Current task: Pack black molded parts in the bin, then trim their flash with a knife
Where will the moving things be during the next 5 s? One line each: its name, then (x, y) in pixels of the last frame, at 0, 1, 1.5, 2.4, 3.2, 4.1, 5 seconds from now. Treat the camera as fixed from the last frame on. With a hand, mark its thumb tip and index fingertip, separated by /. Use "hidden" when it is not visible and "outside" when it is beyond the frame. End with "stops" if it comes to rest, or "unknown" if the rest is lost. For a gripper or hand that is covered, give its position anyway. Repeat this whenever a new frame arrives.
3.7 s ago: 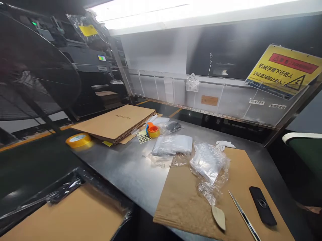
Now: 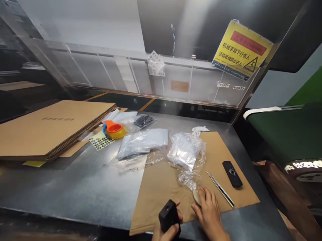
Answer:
black molded plastic shell: (170, 218) outside outside (168, 231) (173, 225) (172, 221) (178, 240)
beige wedge sponge: (197, 197) outside outside hidden outside (204, 190) (204, 192)
left hand: (178, 229)/(180, 208) outside outside/(183, 240) (158, 210)/(174, 197) (164, 206)/(181, 208) (176, 229)/(165, 195) outside/(177, 213)
right hand: (194, 206)/(194, 192) outside outside/(174, 239) unknown

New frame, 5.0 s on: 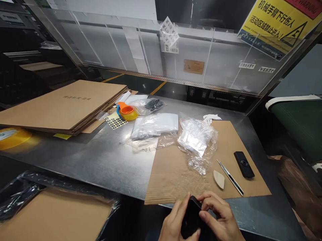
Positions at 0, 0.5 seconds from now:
black molded plastic shell: (192, 218) (190, 209)
left hand: (192, 228)/(190, 194) (195, 222)/(190, 190)
right hand: (202, 213)/(202, 215) (201, 198)/(203, 203)

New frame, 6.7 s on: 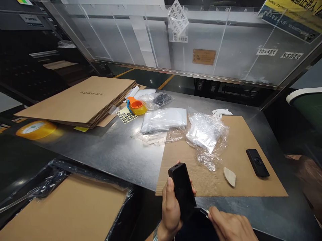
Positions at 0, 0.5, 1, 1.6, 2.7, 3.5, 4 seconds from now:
black molded plastic shell: (183, 191) (189, 190) (200, 201) (206, 214) (205, 215) (202, 213) (200, 212)
metal utility knife: hidden (219, 210) (203, 216) (218, 190) (218, 190) (210, 206) (225, 180)
left hand: (171, 177)/(180, 166) (182, 170)/(197, 179) (194, 178)/(207, 197) (198, 189)/(218, 223) (200, 191)/(215, 226) unknown

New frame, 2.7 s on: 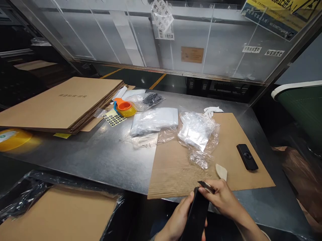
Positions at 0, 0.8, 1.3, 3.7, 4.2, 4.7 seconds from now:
black molded plastic shell: (196, 214) (193, 212) (191, 211) (187, 206) stops
metal utility knife: (208, 188) (201, 204) (215, 177) hidden hidden (201, 203)
right hand: (200, 190)/(208, 200) (190, 214)/(197, 219) (203, 175)/(208, 182) unknown

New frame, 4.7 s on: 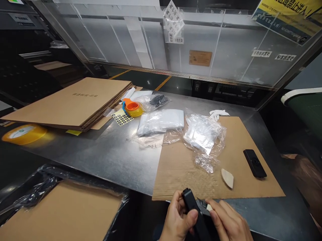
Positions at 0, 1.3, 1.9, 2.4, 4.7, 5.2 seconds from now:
black molded plastic shell: (195, 213) (196, 218) (197, 218) (197, 216) (180, 175) (180, 175)
metal utility knife: (208, 209) (212, 202) (213, 206) (219, 203) (204, 188) (204, 188)
left hand: (198, 211)/(192, 201) (200, 216)/(194, 204) (203, 225)/(195, 208) (201, 219)/(194, 207) unknown
right hand: (213, 214)/(205, 202) (214, 205)/(206, 202) (200, 204)/(203, 214) (206, 201)/(208, 212) (208, 147)/(204, 150) (206, 144)/(207, 147)

